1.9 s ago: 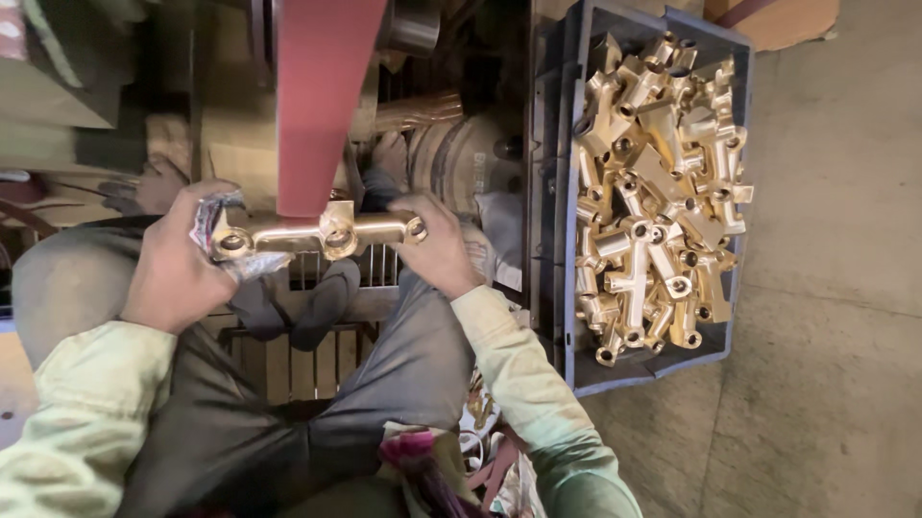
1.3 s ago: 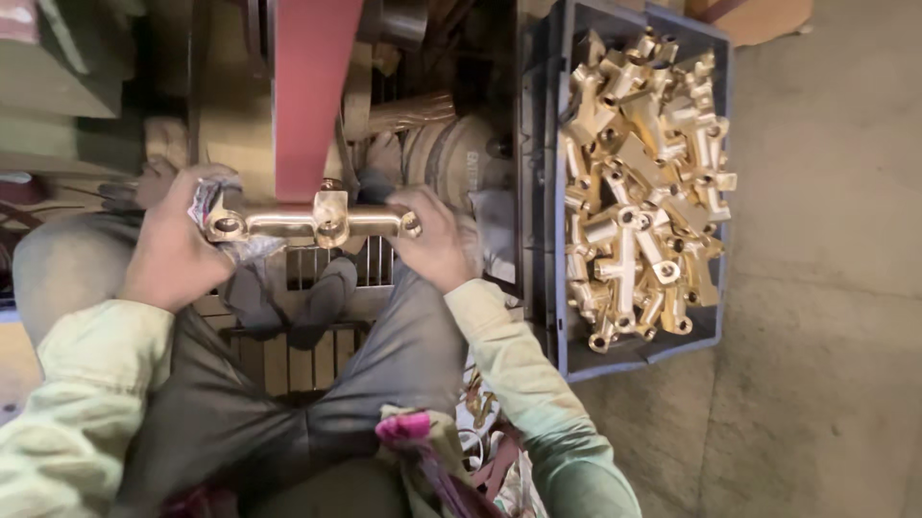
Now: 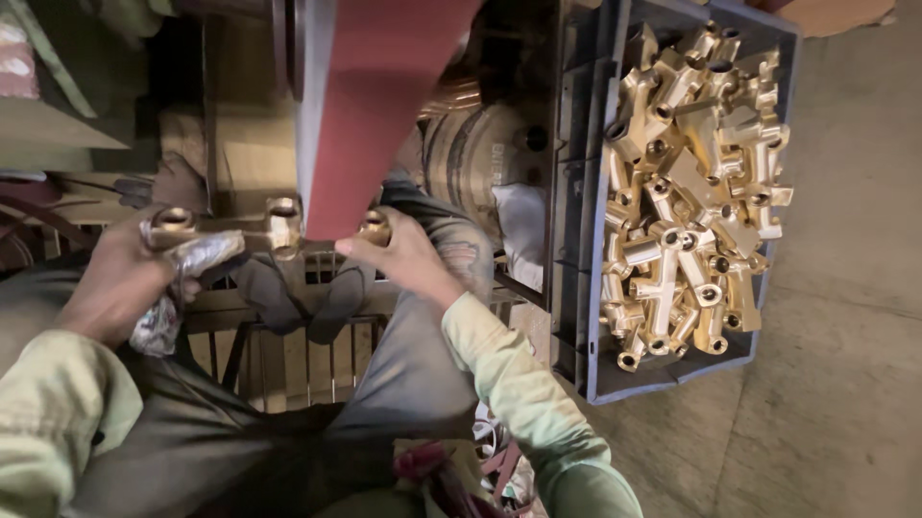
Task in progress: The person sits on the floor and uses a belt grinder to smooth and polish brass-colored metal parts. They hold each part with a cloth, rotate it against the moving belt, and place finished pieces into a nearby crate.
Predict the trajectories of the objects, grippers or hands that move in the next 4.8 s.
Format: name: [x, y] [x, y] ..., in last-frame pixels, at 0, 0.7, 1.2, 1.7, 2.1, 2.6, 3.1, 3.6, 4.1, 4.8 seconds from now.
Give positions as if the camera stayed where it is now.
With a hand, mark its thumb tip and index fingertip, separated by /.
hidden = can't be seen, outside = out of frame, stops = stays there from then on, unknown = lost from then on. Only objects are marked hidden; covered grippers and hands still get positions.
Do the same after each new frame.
brass faucet body: [277, 230] [189, 330] hidden hidden hidden hidden hidden hidden hidden hidden
brass faucet body: [664, 289] [664, 289] [646, 268] [712, 306] [459, 354] [363, 289] [355, 262] [353, 255] [397, 409] [367, 268]
crumpled patterned cloth: [167, 299] [194, 401] [251, 390] [307, 380] [350, 373] [296, 284] [293, 274] [299, 274] [324, 447] [304, 277]
left hand: [191, 257]/[198, 222] [305, 289]/[316, 260] [486, 131]/[529, 130] [418, 153]/[430, 139] [361, 396]/[357, 345] [321, 292]/[324, 260] [322, 260]/[323, 246] [319, 256]/[327, 247] [352, 458]/[352, 399] [328, 266]/[329, 249]
right hand: [343, 248]/[361, 222] [309, 448]/[292, 429] [623, 297]/[668, 270] [661, 316]/[726, 314] [431, 375]/[467, 329] [367, 303]/[374, 254] [354, 272]/[361, 211] [352, 264]/[355, 212] [397, 394]/[409, 396] [363, 277]/[370, 226]

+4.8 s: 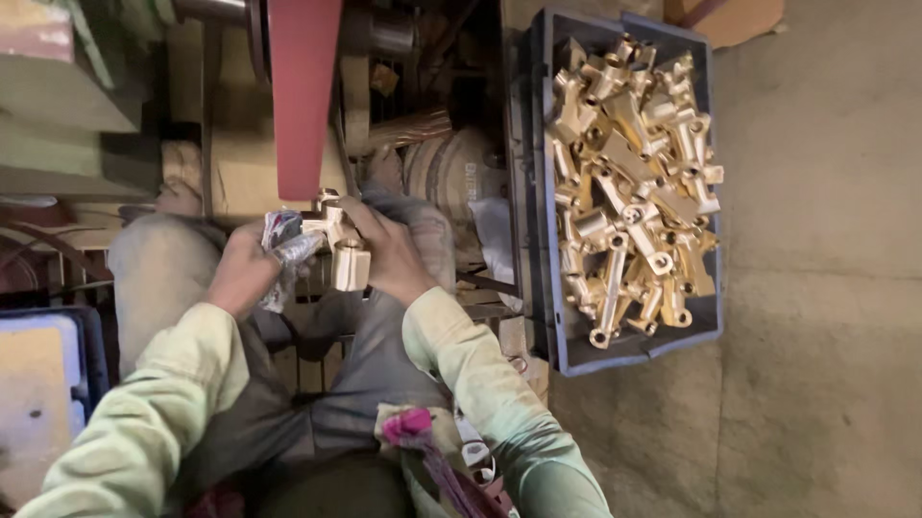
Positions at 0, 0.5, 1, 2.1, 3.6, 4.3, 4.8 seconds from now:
brass faucet body: [340, 240] [330, 234] [335, 325] [332, 225] [261, 224] [344, 321] [324, 225]
crumpled patterned cloth: [284, 253] [274, 255] [237, 346] [275, 238] [221, 214] [231, 325] [236, 253]
left hand: [305, 242]/[306, 230] [296, 237]/[299, 228] [222, 327]/[244, 303] [257, 207]/[279, 195] [274, 222]/[217, 204] [250, 308]/[253, 287] [249, 222]/[245, 209]
right hand: [336, 247]/[339, 197] [323, 239]/[329, 199] [357, 368]/[354, 286] [364, 233]/[394, 209] [316, 196]/[284, 203] [397, 302]/[360, 288] [393, 225]/[388, 223]

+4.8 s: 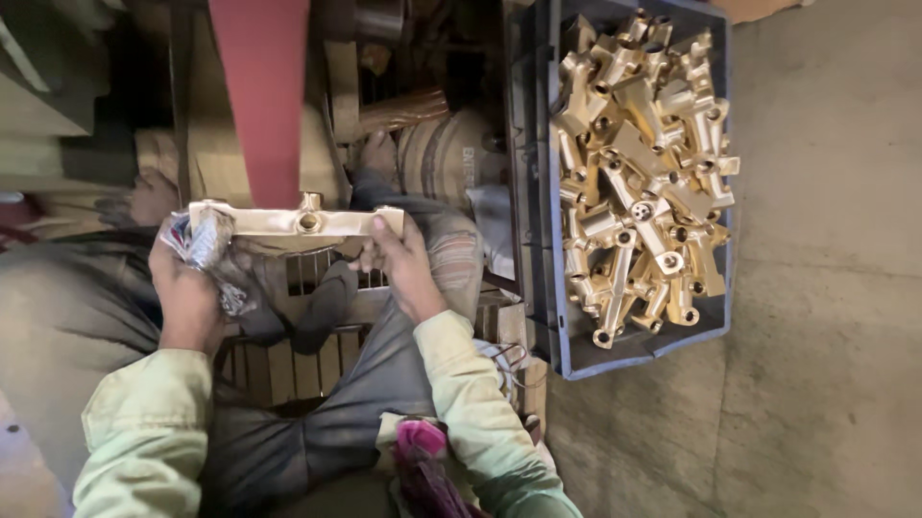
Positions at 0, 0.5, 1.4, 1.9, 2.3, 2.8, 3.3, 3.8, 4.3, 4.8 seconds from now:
brass faucet body: [303, 222] [332, 236] [249, 226] [222, 240] [327, 322] [330, 286] [320, 242] [319, 228] [314, 255] [313, 243]
crumpled patterned cloth: [206, 256] [288, 245] [143, 270] [166, 282] [217, 378] [264, 297] [262, 263] [263, 260] [259, 264] [254, 271]
left hand: [218, 222]/[214, 207] [283, 201]/[294, 195] [155, 238]/[145, 221] [213, 264]/[156, 255] [237, 363]/[237, 330] [295, 296]/[298, 273] [289, 249]/[289, 233] [288, 254]/[288, 234] [287, 253]/[287, 240] [283, 250]/[285, 242]
right hand: [378, 220]/[373, 217] [304, 250]/[357, 223] [348, 201]/[326, 212] [296, 205]/[260, 209] [325, 354]/[315, 313] [321, 325]/[342, 235] [325, 270]/[324, 203] [312, 248]/[301, 212] [313, 202]/[314, 232] [316, 213]/[304, 262]

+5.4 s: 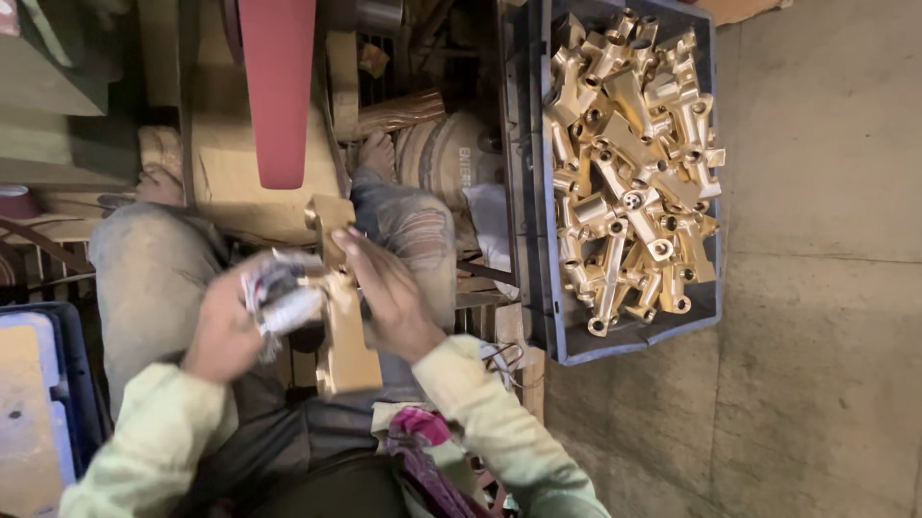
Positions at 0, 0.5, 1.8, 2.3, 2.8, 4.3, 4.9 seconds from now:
brass faucet body: [340, 295] [321, 219] [316, 239] [339, 286] [330, 221] [342, 292] [324, 252]
crumpled patterned cloth: [279, 292] [266, 238] [261, 244] [284, 332] [265, 247] [264, 319] [271, 261]
left hand: [305, 303]/[305, 267] [287, 232]/[289, 219] [284, 233]/[285, 231] [323, 349]/[295, 303] [283, 252]/[283, 221] [298, 344]/[296, 290] [295, 255]/[301, 235]
right hand: [330, 307]/[356, 240] [312, 239]/[304, 205] [334, 198]/[307, 224] [312, 340]/[355, 271] [333, 234]/[337, 202] [357, 321]/[362, 279] [335, 270]/[340, 209]

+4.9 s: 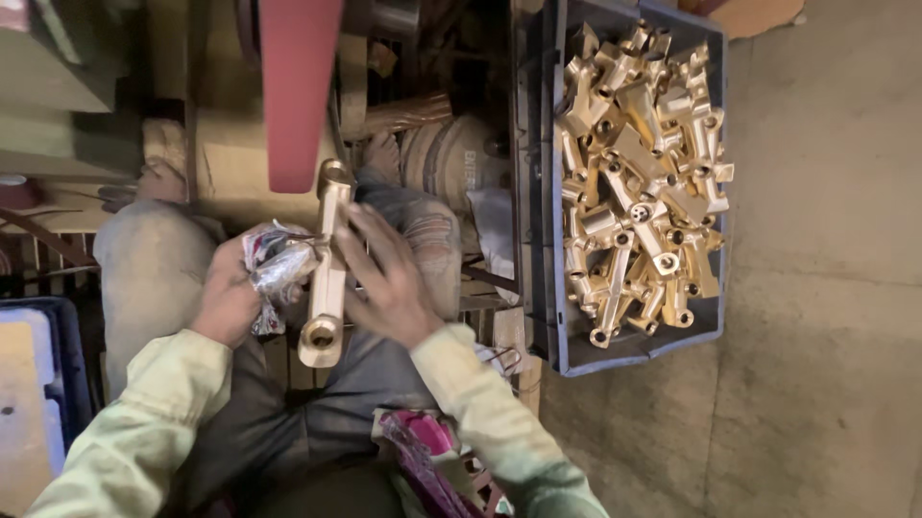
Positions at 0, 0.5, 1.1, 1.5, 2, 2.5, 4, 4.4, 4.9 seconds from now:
brass faucet body: [329, 262] [323, 229] [327, 204] [324, 209] [320, 207] [348, 282] [307, 207] [292, 210] [319, 215]
crumpled patterned cloth: [274, 269] [264, 240] [261, 238] [260, 244] [258, 242] [239, 311] [203, 224] [192, 261] [219, 207]
left hand: [299, 264]/[305, 243] [296, 232]/[297, 221] [290, 228]/[293, 221] [287, 226]/[291, 223] [278, 221]/[288, 216] [288, 359]/[267, 268] [236, 237]/[230, 191] [229, 225]/[240, 215] [235, 242]/[228, 182]
right hand: [339, 280]/[347, 221] [333, 236]/[328, 175] [318, 237]/[323, 203] [313, 225]/[309, 202] [308, 218]/[303, 200] [346, 283]/[350, 246] [360, 221]/[383, 189] [350, 211]/[373, 200] [374, 239]/[398, 204]

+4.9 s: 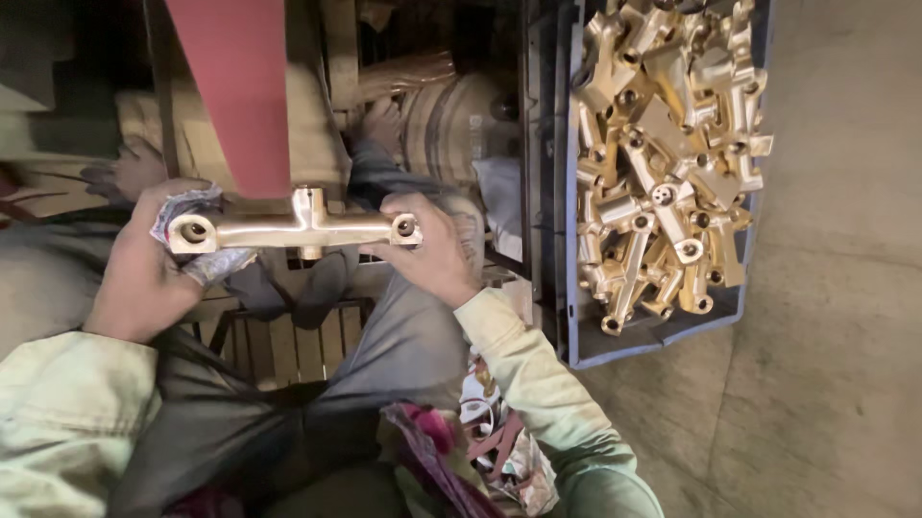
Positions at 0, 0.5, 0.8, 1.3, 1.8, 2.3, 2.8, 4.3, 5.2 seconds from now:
brass faucet body: [303, 230] [290, 226] [247, 253] [240, 219] [254, 222] [237, 245] [246, 228] [309, 477] [378, 370]
crumpled patterned cloth: [193, 227] [187, 275] [116, 285] [111, 244] [124, 253] [95, 269] [117, 267] outside [155, 394]
left hand: [214, 262]/[200, 200] [216, 244]/[210, 216] [169, 300]/[153, 239] [143, 260]/[134, 192] [161, 242]/[158, 195] [164, 294]/[133, 224] [167, 259]/[143, 224] outside/[132, 478] [233, 426]/[151, 342]
right hand: [363, 253]/[387, 213] [351, 230]/[372, 202] [314, 263]/[334, 225] [310, 238]/[333, 203] [316, 222]/[341, 186] [304, 252]/[322, 213] [311, 220]/[320, 217] [412, 458]/[446, 407] [455, 394]/[484, 315]

